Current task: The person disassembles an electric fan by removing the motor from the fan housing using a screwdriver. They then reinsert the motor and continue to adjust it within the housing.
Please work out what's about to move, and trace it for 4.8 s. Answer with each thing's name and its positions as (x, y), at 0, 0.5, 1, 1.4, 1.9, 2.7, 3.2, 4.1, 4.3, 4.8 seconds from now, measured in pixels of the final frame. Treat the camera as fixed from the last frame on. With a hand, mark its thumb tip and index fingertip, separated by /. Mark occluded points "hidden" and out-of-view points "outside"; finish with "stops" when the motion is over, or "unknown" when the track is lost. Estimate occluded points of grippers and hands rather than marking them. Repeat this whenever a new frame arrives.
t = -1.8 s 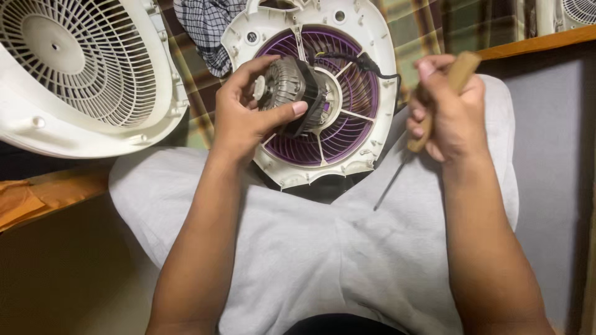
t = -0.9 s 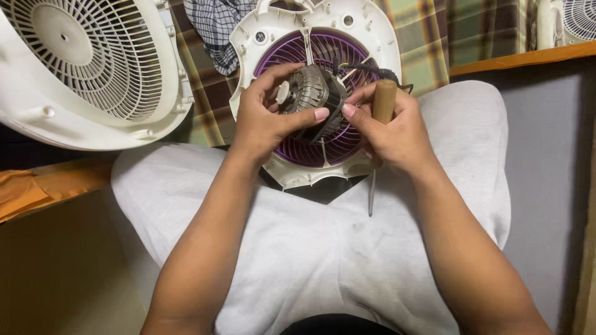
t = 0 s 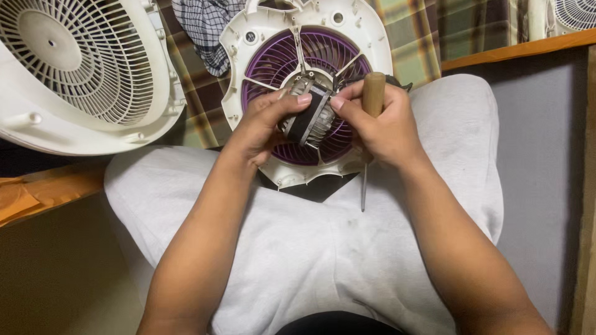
gray metal fan motor: (308, 114) (309, 114) (312, 119) (313, 123) (309, 117) (307, 117) (301, 111) (294, 100) (310, 99) (310, 103)
wooden-handled screwdriver: (370, 128) (370, 130) (369, 132) (371, 136) (370, 136) (371, 135) (372, 136) (414, 123) stops
left hand: (305, 98)/(315, 98) (303, 97)/(315, 103) (302, 90)/(314, 101) (302, 92)/(319, 106) (302, 100)/(312, 112) (310, 122)/(299, 87) (316, 130)/(289, 79) (311, 122)/(286, 71) (319, 126)/(315, 73) (316, 131)/(315, 80)
right hand: (337, 101)/(340, 103) (335, 102)/(340, 105) (336, 98)/(340, 106) (336, 99)/(341, 109) (337, 105)/(340, 110) (341, 113)/(344, 115) (341, 120)/(345, 120) (410, 80)/(408, 78) (410, 78)/(409, 77) (410, 73)/(410, 74)

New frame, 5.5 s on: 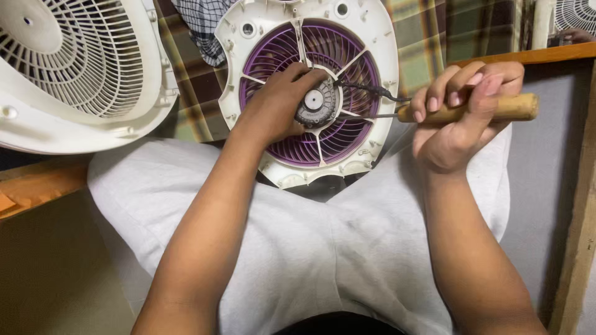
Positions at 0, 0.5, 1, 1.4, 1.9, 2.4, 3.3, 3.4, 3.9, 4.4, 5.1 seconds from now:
wooden-handled screwdriver: (438, 112) (429, 112) (430, 110) (430, 106) (392, 114) (381, 124) (375, 118) (375, 118) (371, 119) (375, 116) (367, 111)
left hand: (302, 136)/(325, 74) (298, 138)/(324, 77) (299, 137)/(327, 76) (300, 136)/(326, 76) (302, 135)/(327, 73) (303, 136)/(329, 76) (361, 135)/(380, 100) (359, 137)/(379, 99) (375, 140)/(378, 98) (365, 128)/(369, 101) (364, 141)/(366, 99)
right hand: (496, 83)/(474, 95) (472, 80)/(458, 92) (472, 78)/(456, 88) (474, 81)/(466, 82) (407, 125)/(410, 96) (391, 157)/(410, 122) (380, 121)/(403, 118) (374, 125)/(400, 119) (365, 134)/(392, 110) (377, 146)/(409, 104) (362, 128)/(392, 98)

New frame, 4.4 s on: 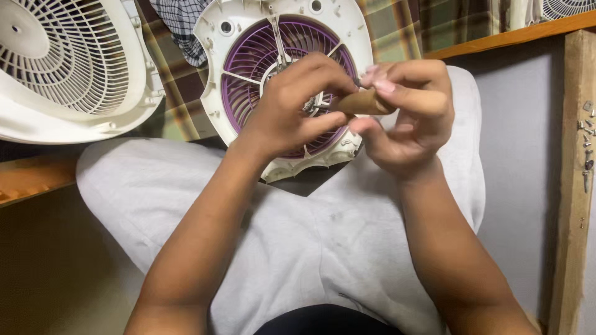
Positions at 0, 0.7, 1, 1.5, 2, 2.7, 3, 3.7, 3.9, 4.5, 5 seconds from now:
wooden-handled screwdriver: (352, 103) (344, 98) (347, 100) (347, 99) (353, 96) (394, 98) (429, 67) (449, 94) (446, 93) (441, 87) (442, 88)
left hand: (346, 117)/(348, 88) (345, 130)/(343, 86) (339, 116)/(340, 81) (344, 116)/(347, 82) (336, 120)/(338, 74) (255, 69)/(244, 42) (297, 137)/(264, 58) (290, 124)/(280, 62) (290, 125)/(279, 64) (302, 126)/(275, 51) (314, 107)/(316, 106)
right hand: (353, 133)/(383, 88) (338, 116)/(367, 84) (366, 117)/(378, 86) (356, 120)/(381, 81) (354, 111)/(393, 64) (433, 110)/(501, 70) (517, 51)/(515, 23) (558, 54)/(520, 41) (553, 54)/(515, 41) stops

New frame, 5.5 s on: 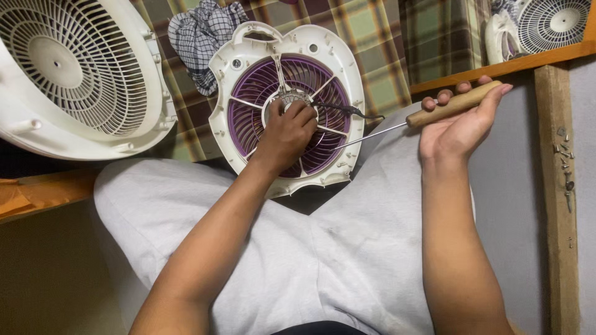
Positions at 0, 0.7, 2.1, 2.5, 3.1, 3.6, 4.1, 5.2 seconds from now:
long thin metal screw: hidden (275, 104) (280, 99) hidden hidden hidden hidden (259, 85)
left hand: (308, 127)/(313, 123) (262, 94)/(265, 91) (275, 96)/(274, 95) (275, 108)/(278, 101) (279, 104)/(280, 99) (279, 102)/(277, 101) (279, 101)/(278, 95) (241, 75)/(251, 71)
right hand: (513, 90)/(481, 81) (513, 85)/(481, 76) (509, 81)/(477, 74) stops

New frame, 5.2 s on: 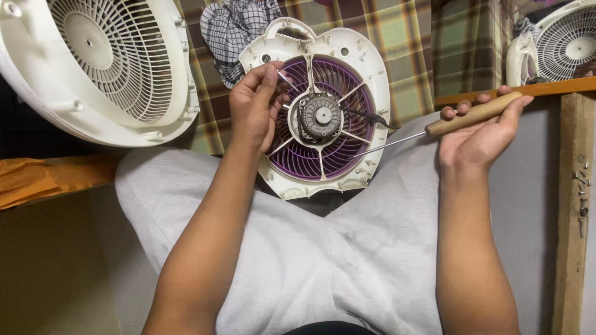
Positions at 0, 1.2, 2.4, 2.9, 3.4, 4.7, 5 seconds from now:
gray metal fan motor: (319, 117) (322, 117) (376, 115) (387, 118) (384, 142) (392, 115) (395, 102)
wooden-handled screwdriver: (442, 126) (349, 161) (394, 183) (397, 189) (390, 200) (391, 192) (391, 180)
left hand: (272, 70)/(281, 67) (292, 100)/(300, 121) (286, 85)/(306, 101) (296, 92)/(304, 109) (296, 134)/(279, 131) (292, 140)/(282, 136) (293, 141)/(281, 136)
right hand: (535, 102)/(502, 92) (313, 129)/(348, 117) (416, 113)/(370, 96) (433, 115)/(376, 96) (430, 119)/(365, 110) (402, 108)/(354, 119) (434, 98)/(359, 104)

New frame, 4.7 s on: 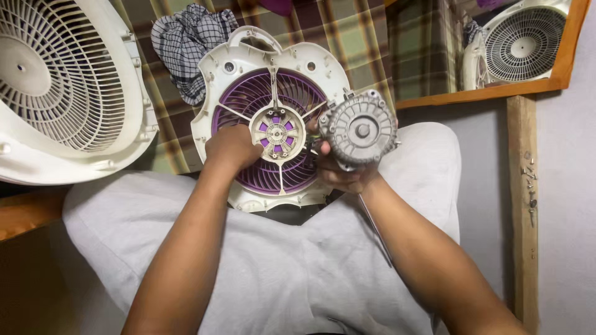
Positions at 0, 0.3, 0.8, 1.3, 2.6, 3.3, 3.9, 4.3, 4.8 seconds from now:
gray metal fan motor: (360, 129) (362, 118) (301, 124) (284, 121) (277, 136) (286, 136) (286, 130) stops
wooden-handled screwdriver: (363, 203) (363, 191) (343, 159) (330, 157) (331, 168) (328, 166) (364, 151) (365, 153) (370, 153)
left hand: (261, 150)/(249, 145) (262, 151)/(248, 146) (262, 147)/(253, 143) (254, 152)/(257, 146) (263, 149)/(253, 140) (262, 152)/(254, 139) (277, 140)/(280, 125) (302, 145)/(306, 130) (306, 149)/(306, 141)
right hand: (369, 118)/(322, 131) (399, 109)/(327, 116) (297, 133)/(339, 100) (286, 122)/(330, 96) (296, 131)/(305, 120) (297, 129)/(304, 117) (366, 90)/(357, 86) (369, 92)/(358, 89) (379, 91)/(368, 87)

